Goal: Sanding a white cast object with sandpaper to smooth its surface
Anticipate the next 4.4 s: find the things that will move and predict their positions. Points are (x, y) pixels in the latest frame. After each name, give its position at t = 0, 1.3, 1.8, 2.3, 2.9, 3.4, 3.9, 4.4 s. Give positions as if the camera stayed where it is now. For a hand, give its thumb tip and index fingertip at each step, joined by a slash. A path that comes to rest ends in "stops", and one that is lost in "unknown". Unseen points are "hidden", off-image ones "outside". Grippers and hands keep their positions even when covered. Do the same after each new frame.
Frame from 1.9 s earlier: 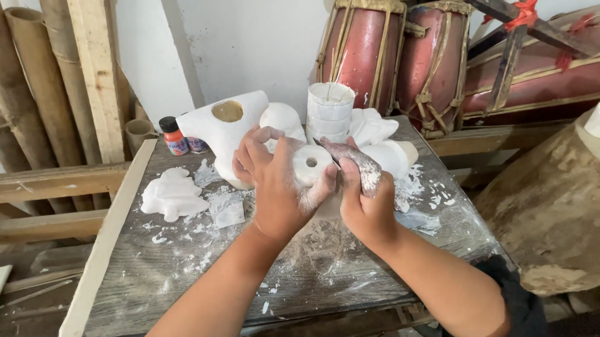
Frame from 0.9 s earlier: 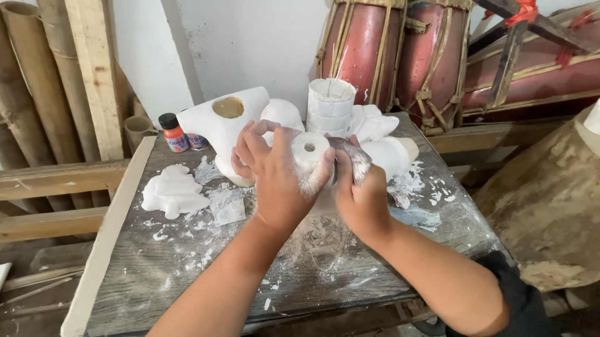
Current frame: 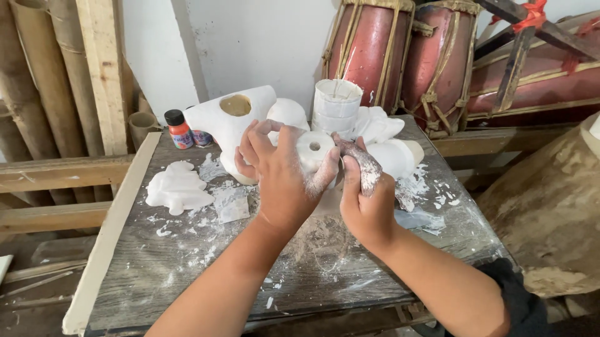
right hand: (349, 153)/(337, 154) (347, 150)/(335, 148) (347, 157)/(340, 180) (348, 156)/(339, 163) (343, 146)/(339, 165) (344, 150)/(333, 161) (348, 153)/(334, 146) (349, 152)/(335, 154)

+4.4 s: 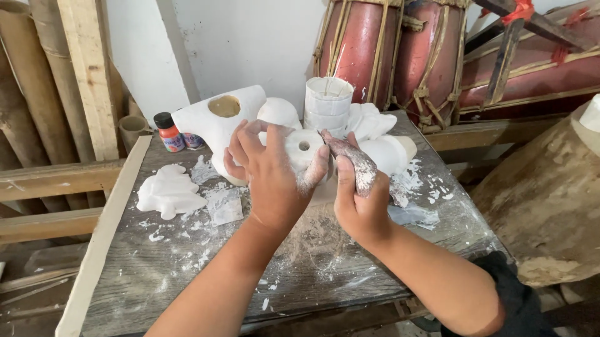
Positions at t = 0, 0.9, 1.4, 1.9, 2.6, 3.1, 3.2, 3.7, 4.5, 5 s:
white cast puppet torso: (305, 163) (303, 163) (303, 164) (310, 169) (316, 183) (322, 185) (322, 187) (324, 187) stops
dusty reddish-brown sandpaper: (356, 160) (352, 155) (354, 156) (357, 143) (362, 145) (367, 150) (361, 163) (364, 152) (360, 159) (360, 169)
left hand: (327, 152)/(290, 139) (324, 147)/(284, 137) (323, 147)/(285, 137) (325, 149)/(290, 127) (338, 166)/(303, 133) (348, 185)/(316, 146) (351, 195)/(321, 151) (355, 194)/(325, 155) (355, 193)/(326, 162) (354, 200)/(324, 163)
right hand: (339, 150)/(325, 152) (334, 141)/(322, 151) (341, 154)/(328, 148) (354, 134)/(339, 164) (352, 138)/(338, 127) (345, 150)/(336, 142) (333, 167)/(324, 155) (344, 160)/(337, 151) (333, 165)/(328, 156) (335, 167)/(324, 148)

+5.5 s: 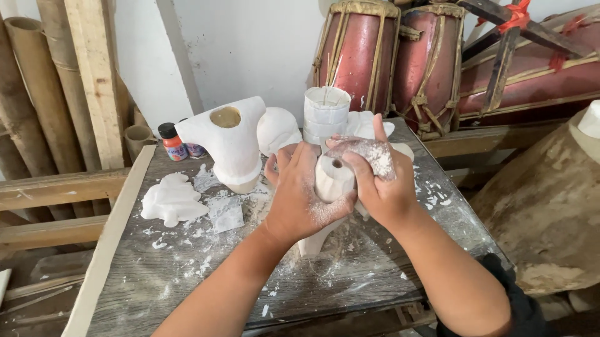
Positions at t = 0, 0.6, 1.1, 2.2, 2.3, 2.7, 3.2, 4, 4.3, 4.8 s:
dusty reddish-brown sandpaper: (367, 154) (367, 157) (361, 163) (356, 171) (362, 158) (360, 154) (359, 159) (353, 169) (358, 168) (334, 139)
left hand: (358, 203)/(326, 169) (358, 202)/(324, 169) (356, 204)/(328, 171) (349, 198)/(317, 169) (353, 201)/(321, 166) (355, 198)/(323, 166) (354, 200)/(320, 171) (351, 203)/(313, 173) (354, 206)/(316, 171) (347, 192)/(309, 164)
right hand: (351, 152)/(348, 138) (335, 174)/(329, 164) (340, 172)/(334, 150) (342, 158)/(336, 144) (345, 160)/(339, 142) (345, 154)/(330, 152) (340, 159)/(336, 152) (334, 169)/(324, 163) (338, 160)/(338, 164) (313, 150)/(313, 152)

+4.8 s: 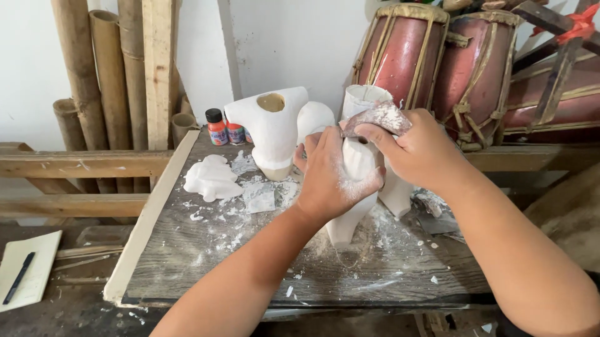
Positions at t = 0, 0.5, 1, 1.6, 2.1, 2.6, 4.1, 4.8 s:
dusty reddish-brown sandpaper: (379, 119) (385, 156) (397, 136) (397, 133) (391, 150) (398, 137) (394, 148) (387, 154)
left hand: (385, 178)/(348, 149) (387, 187)/(350, 151) (388, 181)/(352, 149) (392, 184)/(352, 150) (392, 182)/(354, 149) (394, 187)/(356, 151) (388, 184)/(348, 153) (385, 179)/(348, 148)
right hand: (357, 128)/(356, 132) (369, 168)/(364, 149) (378, 143)/(379, 126) (378, 134)/(375, 133) (366, 153)/(364, 149) (389, 143)/(388, 151) (376, 153)/(370, 155) (374, 161)/(372, 152)

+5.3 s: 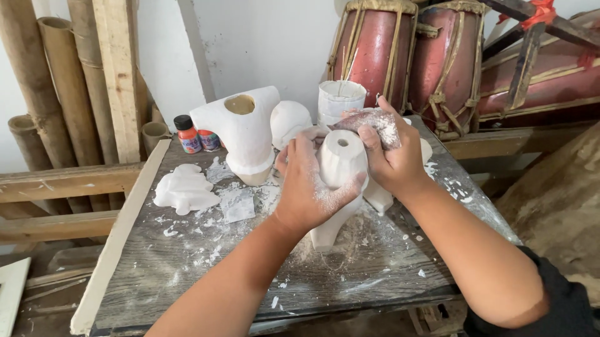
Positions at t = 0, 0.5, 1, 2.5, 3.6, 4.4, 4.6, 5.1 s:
white cast puppet torso: (339, 178) (337, 169) (331, 167) (331, 167) (333, 168) (333, 169) (332, 170) (336, 175)
dusty reddish-brown sandpaper: (373, 125) (372, 125) (375, 131) (383, 131) (386, 130) (373, 137) (382, 143) (382, 124)
left hand: (367, 180)/(326, 140) (331, 166)/(323, 117) (353, 164)/(321, 129) (353, 158)/(324, 125) (357, 159)/(328, 128) (355, 156)/(326, 127) (355, 159)/(327, 129) (359, 166)/(328, 135)
right hand: (360, 126)/(360, 122) (366, 127)/(360, 135) (352, 134)/(358, 143) (372, 125)/(369, 136) (360, 132)/(360, 138) (357, 122)/(346, 134) (360, 137)/(352, 132) (357, 127)/(363, 125)

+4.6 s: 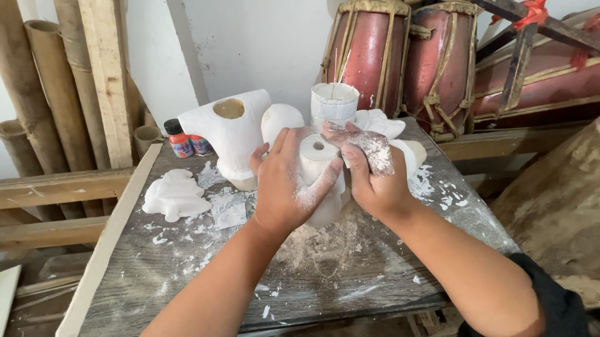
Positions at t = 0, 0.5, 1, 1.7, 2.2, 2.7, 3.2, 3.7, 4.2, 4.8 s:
dusty reddish-brown sandpaper: (367, 149) (368, 129) (335, 135) (335, 143) (346, 130) (341, 124) (340, 133) (331, 133) (338, 135) (343, 136)
left hand: (342, 165)/(314, 134) (346, 172)/(315, 140) (345, 177)/(307, 146) (345, 181)/(308, 150) (351, 186)/(309, 152) (338, 159)/(319, 135) (340, 164)/(317, 137) stops
right hand: (346, 143)/(338, 138) (343, 132)/(350, 130) (343, 158)/(335, 155) (342, 156)/(334, 163) (343, 132)/(356, 138) (343, 145)/(342, 124) (342, 139)/(334, 129) (344, 142)/(331, 170) (351, 144)/(343, 177) (351, 149)/(355, 179)

